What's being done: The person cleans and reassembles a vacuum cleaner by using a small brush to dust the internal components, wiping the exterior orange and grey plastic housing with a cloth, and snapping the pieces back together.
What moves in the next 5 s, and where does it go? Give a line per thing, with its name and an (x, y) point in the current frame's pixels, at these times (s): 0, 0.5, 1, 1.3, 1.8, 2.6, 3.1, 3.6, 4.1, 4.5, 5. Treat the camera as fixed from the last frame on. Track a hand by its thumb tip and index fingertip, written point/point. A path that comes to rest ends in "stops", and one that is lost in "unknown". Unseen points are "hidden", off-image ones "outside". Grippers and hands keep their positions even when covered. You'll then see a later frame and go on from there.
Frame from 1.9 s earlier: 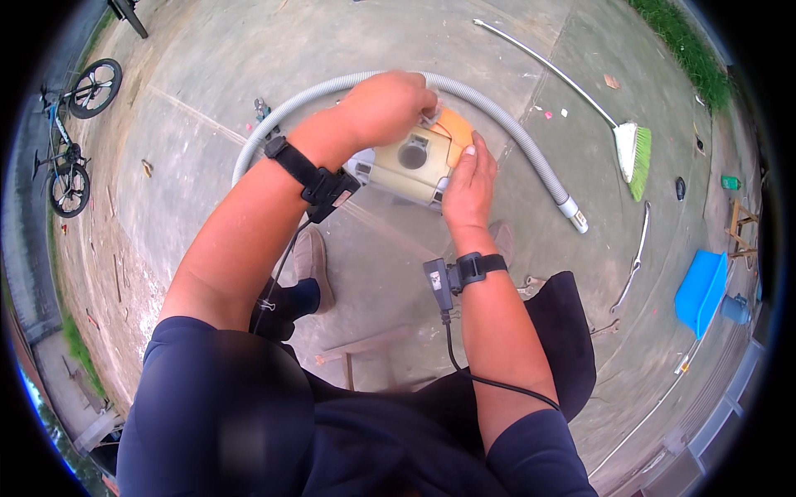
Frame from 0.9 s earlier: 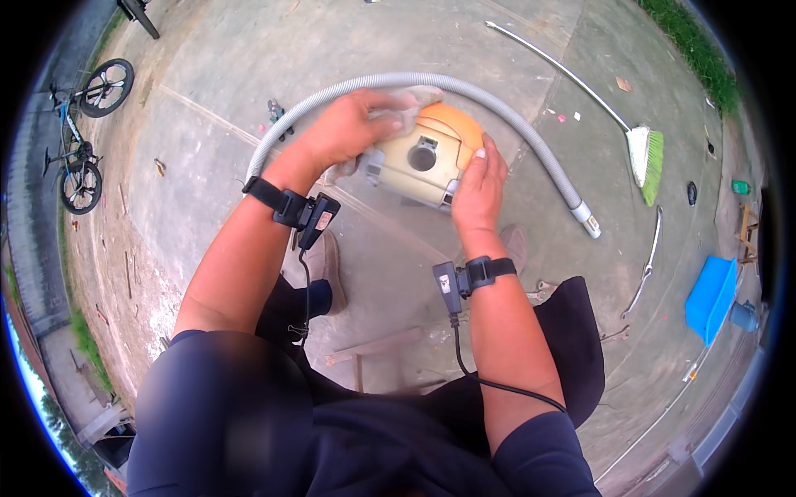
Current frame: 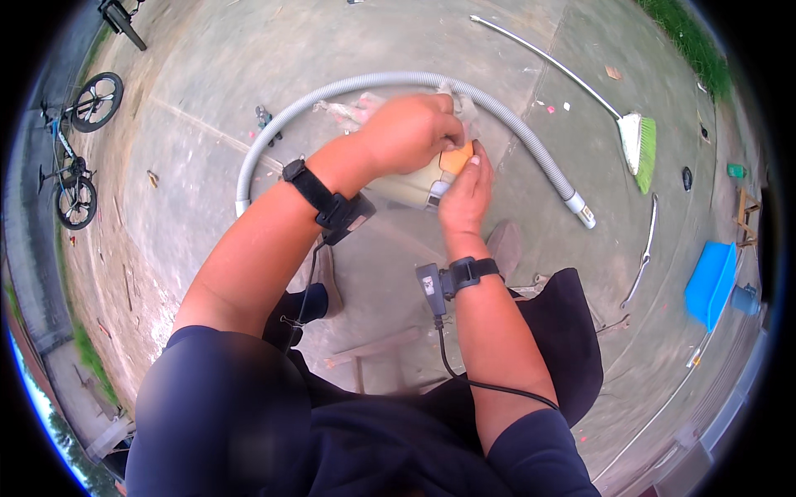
orange and grey vacuum cleaner: (420, 178) (402, 154) (411, 156) (418, 165) (407, 158) (412, 157) (414, 155) (410, 156) (416, 156) stops
grey-pink cleaning cloth: (373, 109) (390, 113) (432, 80) (501, 124) (436, 108) (462, 122) (475, 148) (456, 137) (485, 194) (480, 193) (470, 201)
left hand: (450, 146)/(458, 142) (471, 161)/(470, 151) (429, 72)/(429, 72) (434, 71)/(435, 72) (376, 135)/(375, 120) (374, 137)/(375, 121) (372, 136)/(374, 121) (369, 134)/(372, 119) stops
right hand: (476, 159)/(477, 143) (473, 170)/(473, 160) (470, 139)/(493, 120) (535, 108)/(540, 92) (429, 135)/(446, 113) (451, 144)/(452, 119) (460, 177)/(469, 136) (444, 163)/(453, 134) (466, 186)/(448, 196) (454, 188)/(455, 189) (436, 202)/(443, 194)

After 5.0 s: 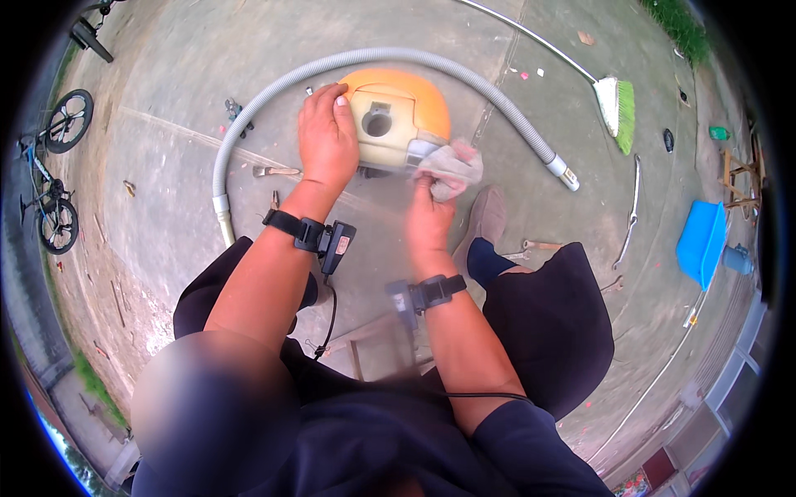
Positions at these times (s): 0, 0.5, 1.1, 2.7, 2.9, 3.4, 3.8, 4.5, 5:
orange and grey vacuum cleaner: (389, 121) (380, 113) (381, 122) (399, 127) (389, 129) (375, 131) (384, 119) (382, 119) (391, 121)
grey-pink cleaning cloth: (450, 168) (418, 125) (417, 94) (432, 215) (434, 216) (375, 210) (394, 139) (411, 150) (343, 119)
left hand: (343, 102)/(344, 88) (346, 102)/(346, 86) (350, 102)/(348, 85) (362, 94)/(350, 80) (346, 113)/(330, 91) (357, 199)/(344, 175) (406, 166)/(395, 139) (404, 165)/(387, 137) (355, 140)/(341, 114)
right hand: (416, 171)/(422, 163) (389, 157)/(414, 101) (396, 107)/(417, 87) (424, 225)/(435, 215) (439, 235)/(443, 202) (412, 217)/(402, 182) (432, 131)/(427, 91) (435, 132)/(433, 95) (414, 148)/(434, 84)

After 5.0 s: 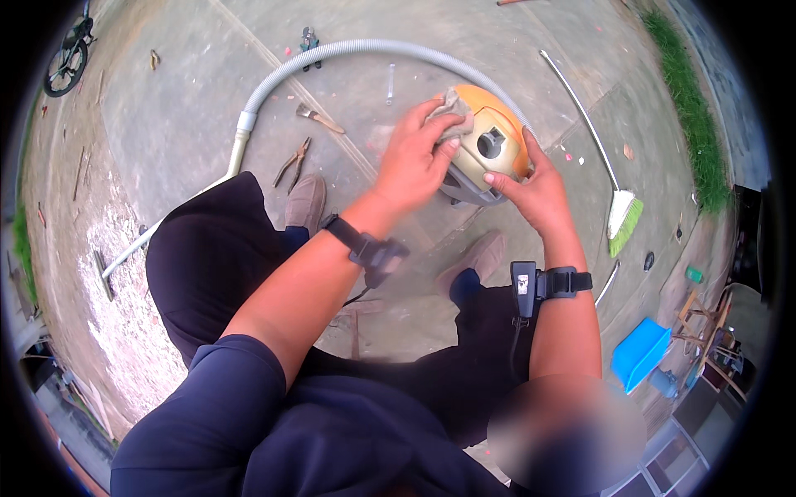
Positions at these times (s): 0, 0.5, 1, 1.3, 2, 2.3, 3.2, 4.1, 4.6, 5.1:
orange and grey vacuum cleaner: (478, 142) (462, 137) (472, 141) (458, 141) (464, 139) (468, 137) (467, 124) (479, 117) stops
grey-pink cleaning cloth: (450, 118) (454, 191) (440, 144) (397, 168) (451, 182) (441, 169) (426, 168) (459, 127) (481, 155) (493, 167)
left hand: (450, 141)/(451, 112) (454, 190)/(449, 173) (434, 162)/(439, 137) (390, 181)/(391, 162) (445, 189)/(440, 168) (423, 158)/(414, 139) (423, 167)/(420, 151) (466, 151)/(465, 106) (474, 168)/(468, 120) (483, 161)/(472, 133)
right hand: (489, 175)/(524, 133) (484, 172)/(525, 128) (482, 176)/(521, 131) (479, 172)/(519, 128) (490, 157)/(529, 126) (499, 149)/(538, 126) (514, 115)/(545, 110) (543, 105)/(557, 117) stops

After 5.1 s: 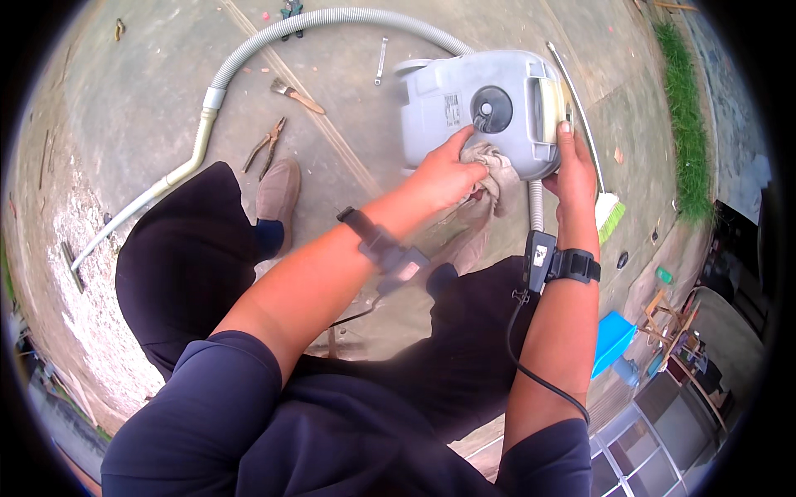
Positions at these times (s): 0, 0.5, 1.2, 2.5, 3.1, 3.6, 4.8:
orange and grey vacuum cleaner: (483, 114) (481, 113) (481, 114) (487, 119) (493, 122) (492, 131) (501, 135)
grey-pink cleaning cloth: (491, 174) (502, 175) (483, 164) (456, 159) (420, 123) (421, 82) (415, 106)
left hand: (484, 170)/(471, 132) (499, 171)/(487, 136) (472, 155)/(461, 104) (448, 162)/(434, 133) (424, 134)/(415, 108) (409, 81)/(414, 65) (416, 119)/(412, 104)
right hand: (563, 120)/(563, 131) (564, 121)/(563, 132) (557, 119)/(562, 129) (573, 128)/(572, 136) (582, 141)/(570, 150) (583, 157)/(565, 163) (585, 162)/(580, 173)

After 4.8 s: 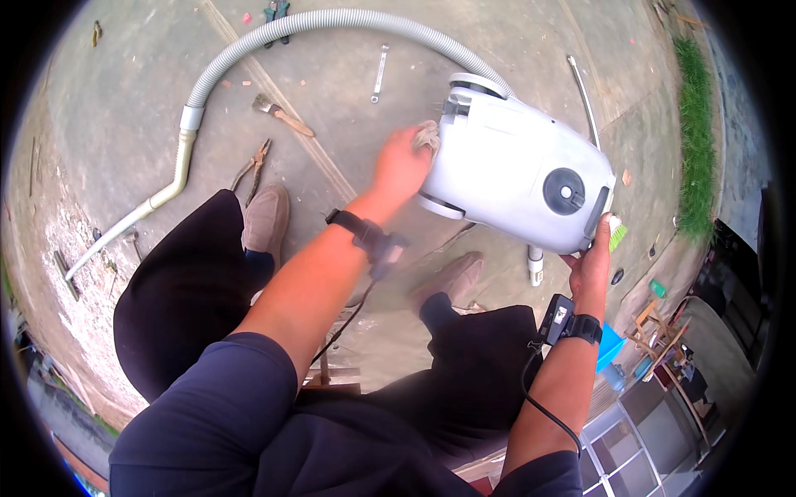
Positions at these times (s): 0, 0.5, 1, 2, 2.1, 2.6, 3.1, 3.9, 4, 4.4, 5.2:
orange and grey vacuum cleaner: (517, 165) (514, 167) (512, 167) (516, 177) (516, 178) (513, 182) (510, 175) stops
grey-pink cleaning cloth: (427, 137) hidden hidden (180, 114) (193, 138) stops
small wooden-handled brush: (284, 116) (284, 116) (284, 116) (284, 116) (284, 116) (281, 134) (392, 148) (377, 148) (386, 140) (414, 107) (398, 92)
left hand: (425, 146)/(421, 126) outside unknown
right hand: (605, 214)/(595, 215) (586, 214)/(591, 220) (603, 203)/(589, 210) (605, 217)/(591, 223) (604, 218)/(591, 221) (600, 221)/(586, 225) (598, 217)/(587, 224) (591, 213)/(584, 225) (592, 219)/(586, 231) stops

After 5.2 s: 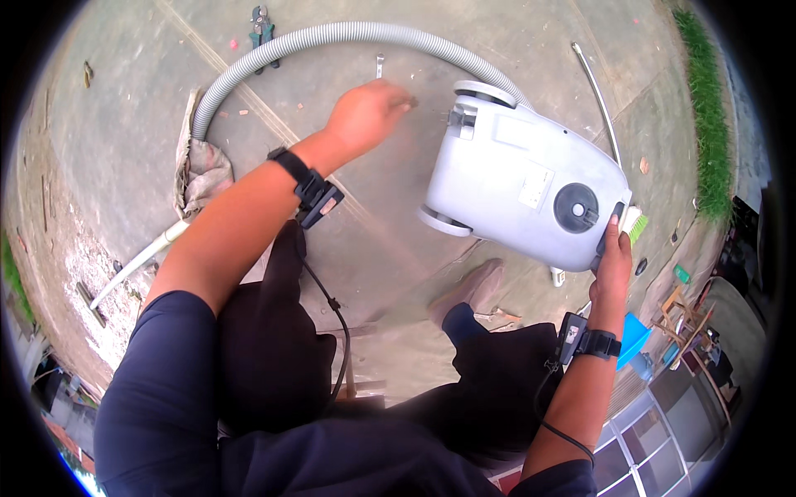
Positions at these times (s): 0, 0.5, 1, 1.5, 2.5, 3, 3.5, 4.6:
small wooden-handled brush: (408, 104) (481, 111) (472, 105) (427, 97) (477, 106) (437, 100) (490, 115) (468, 113)
left hand: (410, 108)/(414, 97) (477, 122)/(484, 111) (461, 107)/(469, 97) (427, 100)/(430, 91) (457, 107)/(460, 99) (437, 98)/(440, 88) (464, 115)/(469, 105) (457, 118)/(466, 109)

